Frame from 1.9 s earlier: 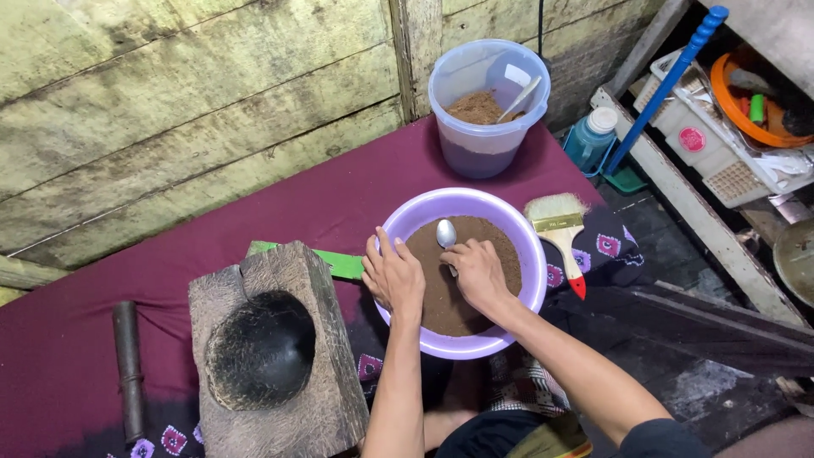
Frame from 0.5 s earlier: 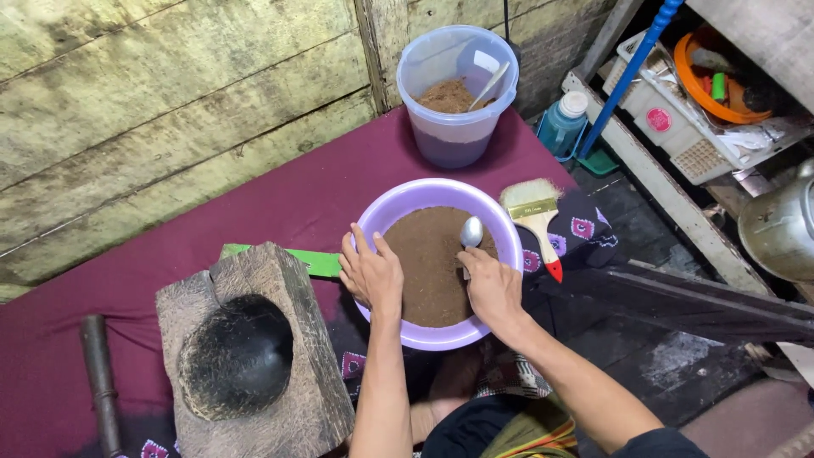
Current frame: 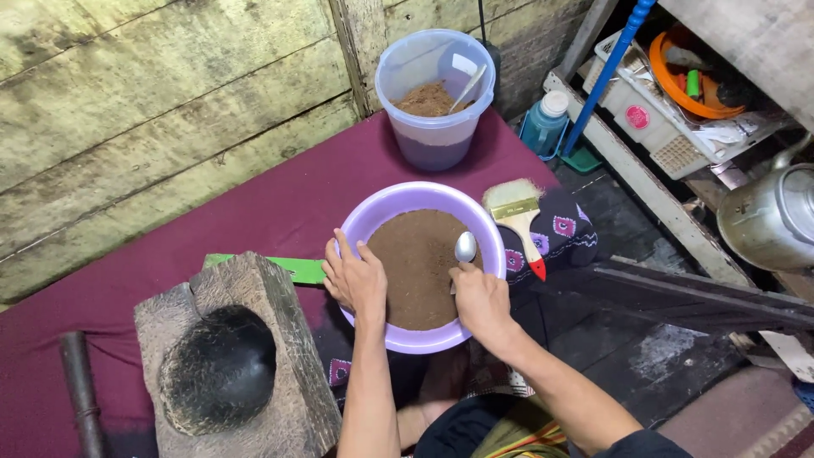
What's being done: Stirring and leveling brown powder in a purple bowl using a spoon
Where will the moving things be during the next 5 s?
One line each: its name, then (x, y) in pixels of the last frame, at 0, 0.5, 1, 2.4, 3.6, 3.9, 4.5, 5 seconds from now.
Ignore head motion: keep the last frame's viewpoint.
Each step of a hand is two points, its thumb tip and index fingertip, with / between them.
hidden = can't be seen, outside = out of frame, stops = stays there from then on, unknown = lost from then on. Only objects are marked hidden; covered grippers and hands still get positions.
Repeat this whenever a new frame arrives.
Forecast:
metal spoon: (463, 257) (465, 261) (467, 275) (466, 210) (436, 245) (426, 241) (417, 263) (452, 254)
left hand: (360, 244)/(340, 232) (357, 244)/(337, 231) (358, 242)/(337, 229) (411, 343)/(407, 349) (354, 278)/(348, 266) stops
right hand: (459, 283)/(453, 282) (462, 294)/(453, 281) (461, 305)/(454, 297) (487, 230)/(472, 216) (444, 263)/(431, 264) (437, 261)/(421, 259) (433, 281)/(418, 285) (459, 276)/(445, 274)

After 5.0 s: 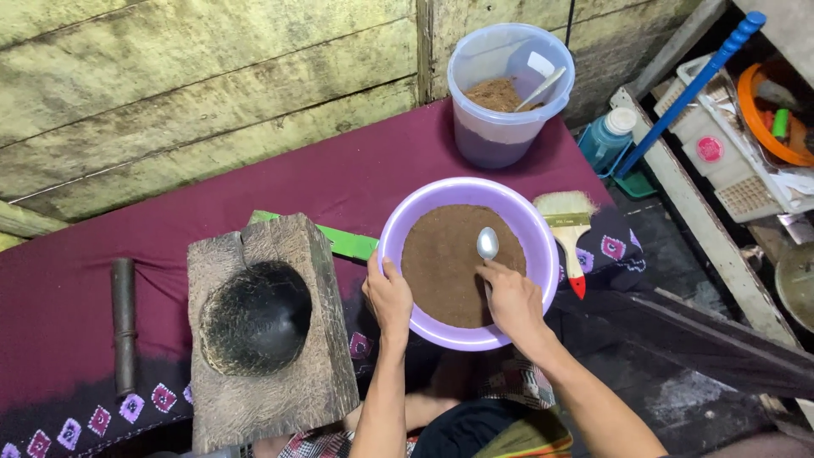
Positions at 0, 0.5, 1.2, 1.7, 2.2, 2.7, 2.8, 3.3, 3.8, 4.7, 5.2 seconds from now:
metal spoon: (487, 254) (488, 255) (463, 250) (458, 246) (455, 248) (492, 237) (498, 233) (491, 232) (485, 234) (499, 248) (498, 258)
left hand: (386, 261)/(383, 252) (408, 256)/(393, 235) (422, 256)/(411, 245) (423, 257)/(412, 248) (423, 257)/(413, 248) (422, 257)/(412, 249) stops
right hand: (491, 278)/(476, 273) (489, 279)/(474, 272) (474, 277)/(459, 281) (467, 272)/(454, 274) (464, 272)/(453, 277) (488, 266)/(474, 262) (490, 263)/(478, 253) (487, 261)/(473, 255) (497, 253)/(479, 255) (501, 276)/(484, 271) (494, 289)/(480, 273)

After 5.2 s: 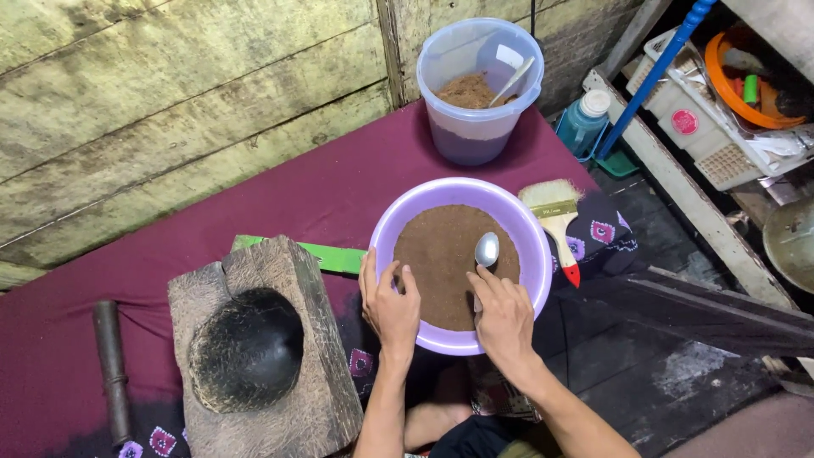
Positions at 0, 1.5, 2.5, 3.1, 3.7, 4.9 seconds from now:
metal spoon: (485, 260) (434, 259) (415, 245) (425, 234) (418, 257) (432, 239)
left hand: (406, 269)/(398, 265) (398, 269)/(398, 260) (391, 268)/(401, 257) (393, 269)/(405, 259) (391, 273)/(378, 248) (389, 273)/(382, 254)
right hand: (483, 292)/(469, 276) (442, 291)/(429, 288) (429, 271)/(408, 268) (428, 263)/(410, 260) (432, 280)/(419, 285) (442, 268)/(427, 269)

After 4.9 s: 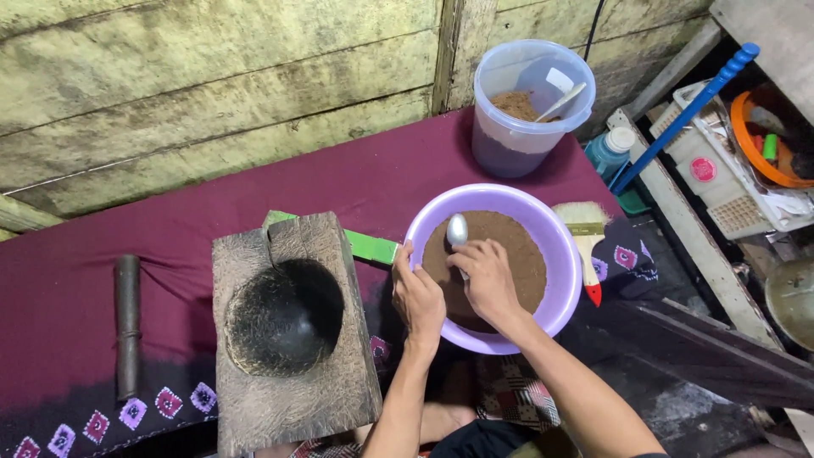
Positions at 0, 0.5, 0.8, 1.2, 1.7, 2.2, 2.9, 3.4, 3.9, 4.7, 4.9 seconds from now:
metal spoon: (458, 240) (474, 253) (469, 262) (475, 269) (467, 279) (498, 264) (475, 292) (478, 264) (468, 271) (498, 272) (505, 270)
right hand: (464, 271)/(449, 270) (482, 284)/(469, 281) (483, 298)/(467, 303) (488, 298)/(475, 304) (480, 303)/(464, 307) (504, 299)/(484, 291) (478, 316)/(462, 316) (477, 294)/(464, 290) (469, 299)/(455, 295) (487, 304)/(482, 294) (496, 304)/(491, 295)

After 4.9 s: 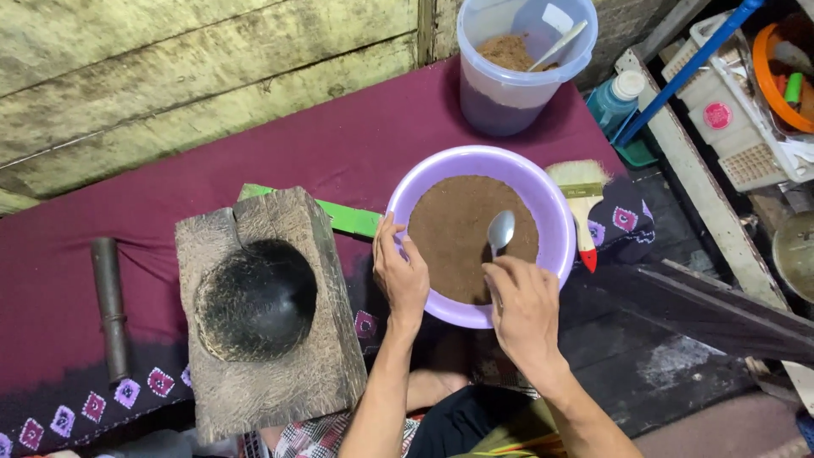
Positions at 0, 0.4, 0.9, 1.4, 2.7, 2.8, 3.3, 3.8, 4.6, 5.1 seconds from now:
metal spoon: (497, 242) (510, 248) (521, 244) (520, 230) (523, 226) (526, 241) (526, 257) (488, 233) (485, 205) (469, 205)
right hand: (487, 278)/(482, 268) (498, 293)/(492, 273) (510, 277)/(503, 269) (523, 256)/(515, 265) (538, 266)/(522, 267) (539, 272)/(522, 277) (524, 296)/(511, 284) (493, 267)/(479, 272) (492, 243)/(482, 242) (473, 245)/(468, 250)

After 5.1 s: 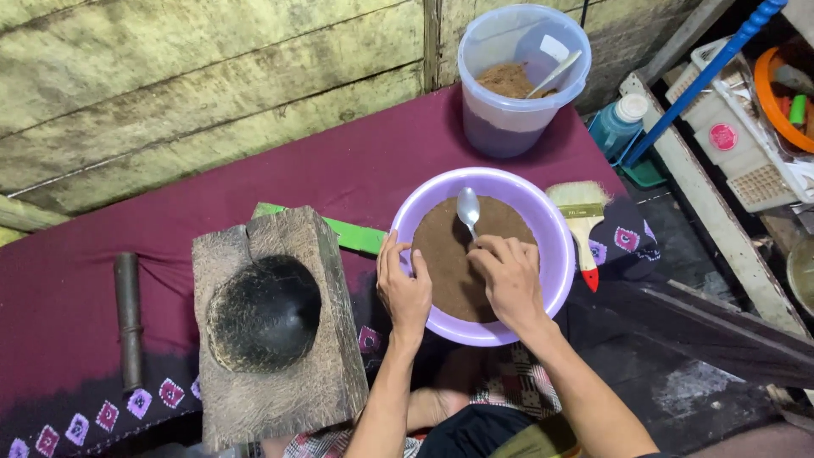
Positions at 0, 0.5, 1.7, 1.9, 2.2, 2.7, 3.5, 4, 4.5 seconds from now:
metal spoon: (471, 220) (460, 220) (433, 235) (431, 241) (425, 245) (421, 254) (425, 269) (434, 288) (443, 302)
left hand: (416, 252)/(411, 249) (416, 253)/(411, 248) (410, 254)/(411, 249) (403, 255)/(409, 248) (397, 256)/(404, 245) (383, 255)/(391, 243) (370, 273)/(396, 245) stops
right hand: (474, 258)/(470, 263) (466, 247)/(461, 255) (439, 263)/(439, 271) (436, 269)/(437, 277) (435, 276)/(433, 283) (430, 284)/(431, 297) (431, 312)/(447, 312) (450, 314)/(458, 327) (464, 321)/(465, 332)

